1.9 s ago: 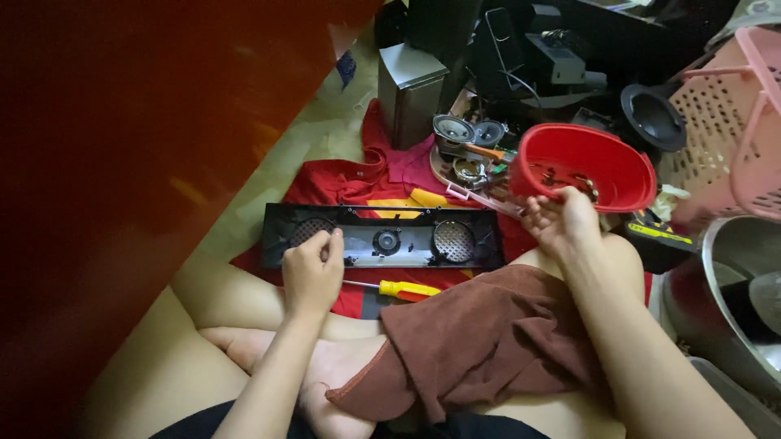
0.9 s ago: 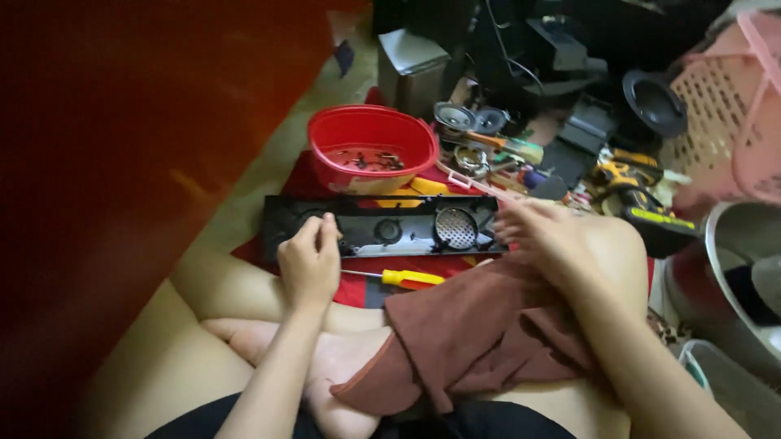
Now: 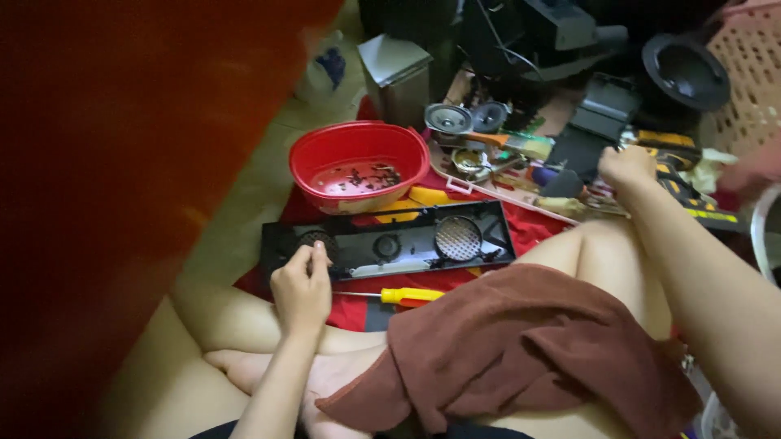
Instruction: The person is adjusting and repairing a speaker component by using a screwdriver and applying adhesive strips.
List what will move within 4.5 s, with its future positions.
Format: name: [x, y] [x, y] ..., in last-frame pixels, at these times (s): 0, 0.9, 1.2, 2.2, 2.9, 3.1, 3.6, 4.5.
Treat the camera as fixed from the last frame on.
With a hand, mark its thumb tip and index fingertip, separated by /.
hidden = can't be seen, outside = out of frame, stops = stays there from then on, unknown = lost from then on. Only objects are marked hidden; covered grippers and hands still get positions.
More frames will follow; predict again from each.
white plastic strip: hidden hidden hidden [610, 167] [352, 226] [320, 234] [290, 239] [315, 234]
left hand: [319, 247]/[325, 265] [320, 250]/[326, 268] [319, 250]/[324, 267] [320, 246]/[326, 263] [394, 242]/[405, 227] [354, 240]/[371, 233] [325, 241]/[336, 251] [341, 241]/[352, 251]
right hand: [612, 154]/[624, 169] [617, 158]/[636, 171] [589, 174]/[608, 181] [650, 174]/[662, 175] [405, 269]/[395, 273] [395, 262]/[392, 279] [409, 285]/[408, 285] [387, 287]/[392, 291]

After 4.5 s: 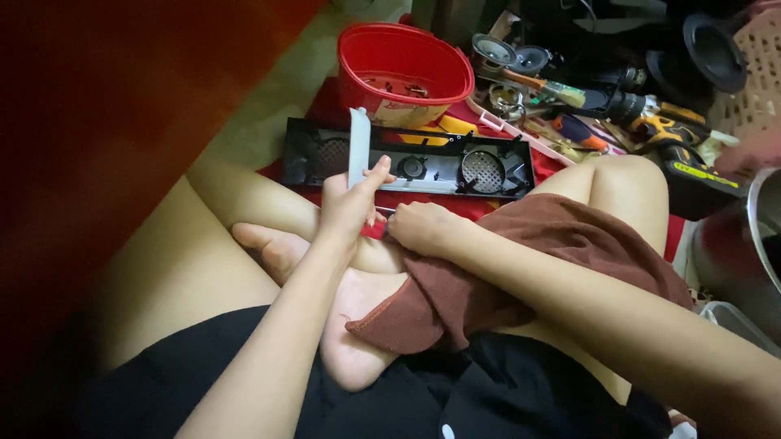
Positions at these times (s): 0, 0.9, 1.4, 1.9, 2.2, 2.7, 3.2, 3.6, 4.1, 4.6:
white plastic strip: [359, 152] [350, 150] [353, 157] [408, 190] [407, 192] [411, 171] [426, 191] [431, 194] [427, 195] [428, 186]
small yellowish sandpaper piece: hidden hidden hidden [432, 181] [426, 184] [422, 164] [452, 173] [458, 169] [458, 169] [444, 172]
left hand: [386, 162]/[389, 177] [377, 154]/[383, 173] [319, 142]/[384, 177] [360, 170]/[413, 227] [355, 170]/[407, 228] [425, 175]/[416, 220] [447, 231]/[430, 235] [439, 249]/[424, 242] [430, 244]/[433, 239] [411, 222]/[406, 207]
right hand: [404, 227]/[407, 233] [394, 231]/[407, 229] [409, 204]/[415, 219] [457, 166]/[451, 193] [450, 169]/[445, 192] [442, 157]/[437, 183] [439, 158]/[420, 157] [449, 153]/[435, 160] [440, 156]/[427, 167] [421, 157]/[412, 171]

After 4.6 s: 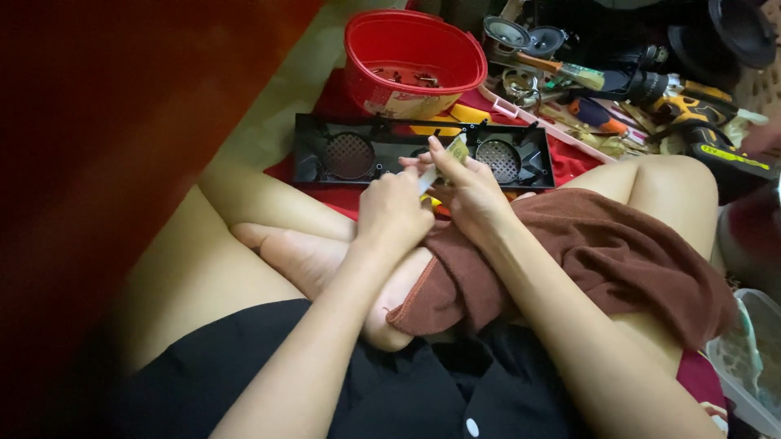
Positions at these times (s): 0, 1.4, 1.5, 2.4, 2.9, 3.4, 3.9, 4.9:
white plastic strip: [437, 169] [453, 172] [450, 169] [446, 185] [450, 170] [449, 186] [449, 174] [459, 164]
small yellowish sandpaper piece: [455, 155] [466, 166] [460, 169] [477, 161] [450, 178] [482, 163] [470, 162] [462, 168]
left hand: [420, 207]/[415, 191] [444, 218]/[440, 210] [443, 222]/[438, 214] [436, 221]/[440, 216] [431, 219]/[435, 211] [438, 219]/[436, 206] [437, 218]/[429, 201] [442, 213]/[436, 203]
right hand: [431, 139]/[421, 154] [424, 144]/[410, 172] [414, 153]/[401, 168] [435, 147]/[417, 151] [389, 184]/[389, 174] [426, 155]/[423, 148] [402, 161]/[403, 148] [421, 145]/[402, 148]

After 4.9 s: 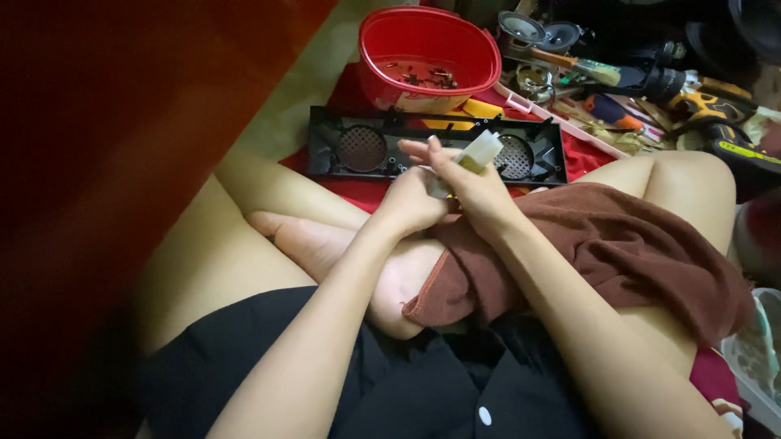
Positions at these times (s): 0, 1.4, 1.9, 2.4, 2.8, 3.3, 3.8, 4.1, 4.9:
white plastic strip: [467, 161] [462, 166] [469, 169] [465, 165] [465, 168] [467, 168] [481, 164] [497, 161] [464, 168]
small yellowish sandpaper piece: [470, 165] [475, 161] [487, 166] [480, 163] [488, 162] [486, 164] [490, 172] [485, 173] [476, 176]
left hand: [449, 210]/[444, 201] [437, 198]/[427, 191] [456, 202]/[453, 202] [442, 188]/[439, 193] [443, 195]/[443, 201] [451, 208]/[448, 202] [446, 202]/[441, 192] [447, 150]/[438, 179] [469, 162]/[450, 216]
right hand: [429, 142]/[410, 145] [427, 140]/[411, 149] [441, 142]/[420, 143] [420, 154]/[415, 146] [428, 146]/[422, 139] [426, 151]/[421, 137] [419, 142]/[417, 140] [473, 141]/[471, 133] [465, 185]/[451, 161]

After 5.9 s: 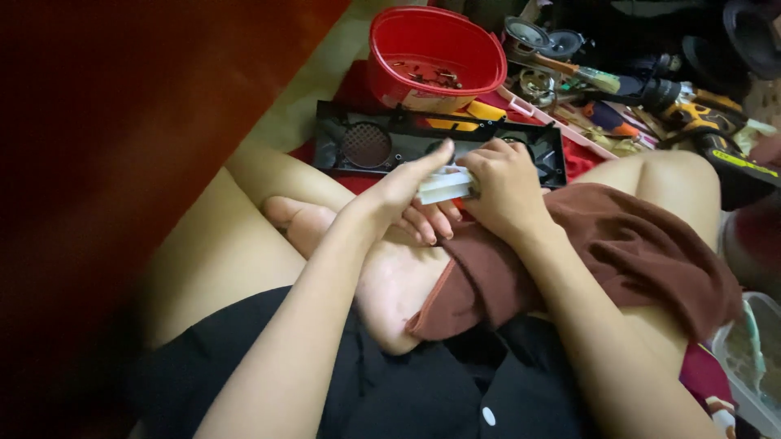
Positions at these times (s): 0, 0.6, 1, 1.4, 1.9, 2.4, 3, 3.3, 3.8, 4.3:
white plastic strip: [445, 185] [447, 184] [427, 130] [489, 157] [493, 161] [490, 171] [487, 175] [489, 172] [475, 195] [470, 164]
small yellowish sandpaper piece: [471, 178] [469, 180] [516, 156] [503, 155] [518, 150] [529, 145] [532, 145] [521, 148] [531, 148] [540, 155]
left hand: [444, 143]/[454, 215] [451, 150]/[461, 208] [426, 134]/[438, 169] [491, 192]/[482, 216] [488, 191]/[477, 220] [492, 195]/[482, 225] [491, 202]/[483, 230] [493, 207]/[483, 233] [492, 171]/[490, 217] [483, 181]/[485, 203]
right hand: [470, 200]/[459, 172] [462, 189]/[454, 166] [465, 161]/[467, 139] [468, 141]/[422, 161] [483, 135]/[438, 158] [495, 118]/[452, 137] [508, 109]/[460, 137] [487, 117]/[444, 148] [517, 112]/[473, 137] [556, 108]/[514, 104]

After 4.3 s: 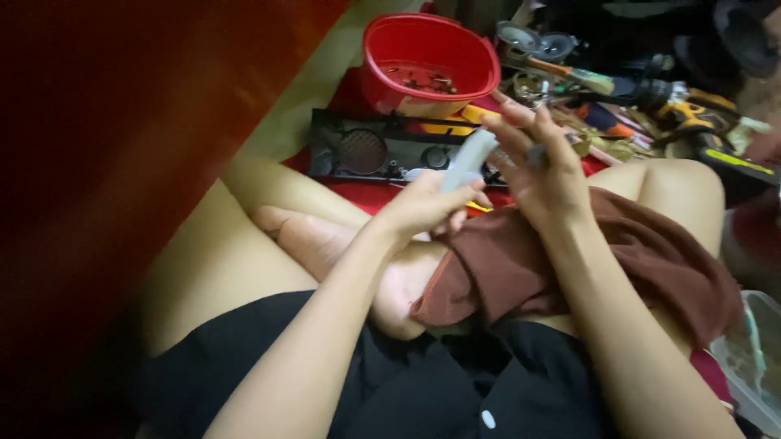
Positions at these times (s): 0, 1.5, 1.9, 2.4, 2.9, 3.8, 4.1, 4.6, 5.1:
white plastic strip: [466, 165] [511, 200] [479, 167] [424, 161] [404, 173] [419, 184] stops
small yellowish sandpaper piece: [536, 155] [511, 174] [518, 168] [466, 180] [467, 163] [436, 174] stops
left hand: [479, 181]/[482, 203] [502, 211]/[492, 195] [495, 174]/[489, 201] [447, 173]/[447, 205] [375, 138]/[426, 163] [414, 156]/[430, 163] [407, 154]/[422, 150] [413, 155]/[426, 150] [414, 155]/[429, 151]
right hand: [551, 109]/[509, 105] [571, 141]/[440, 142] [567, 143]/[445, 139] [485, 127]/[474, 194] [486, 134]/[475, 186] [438, 146]/[444, 202] stops

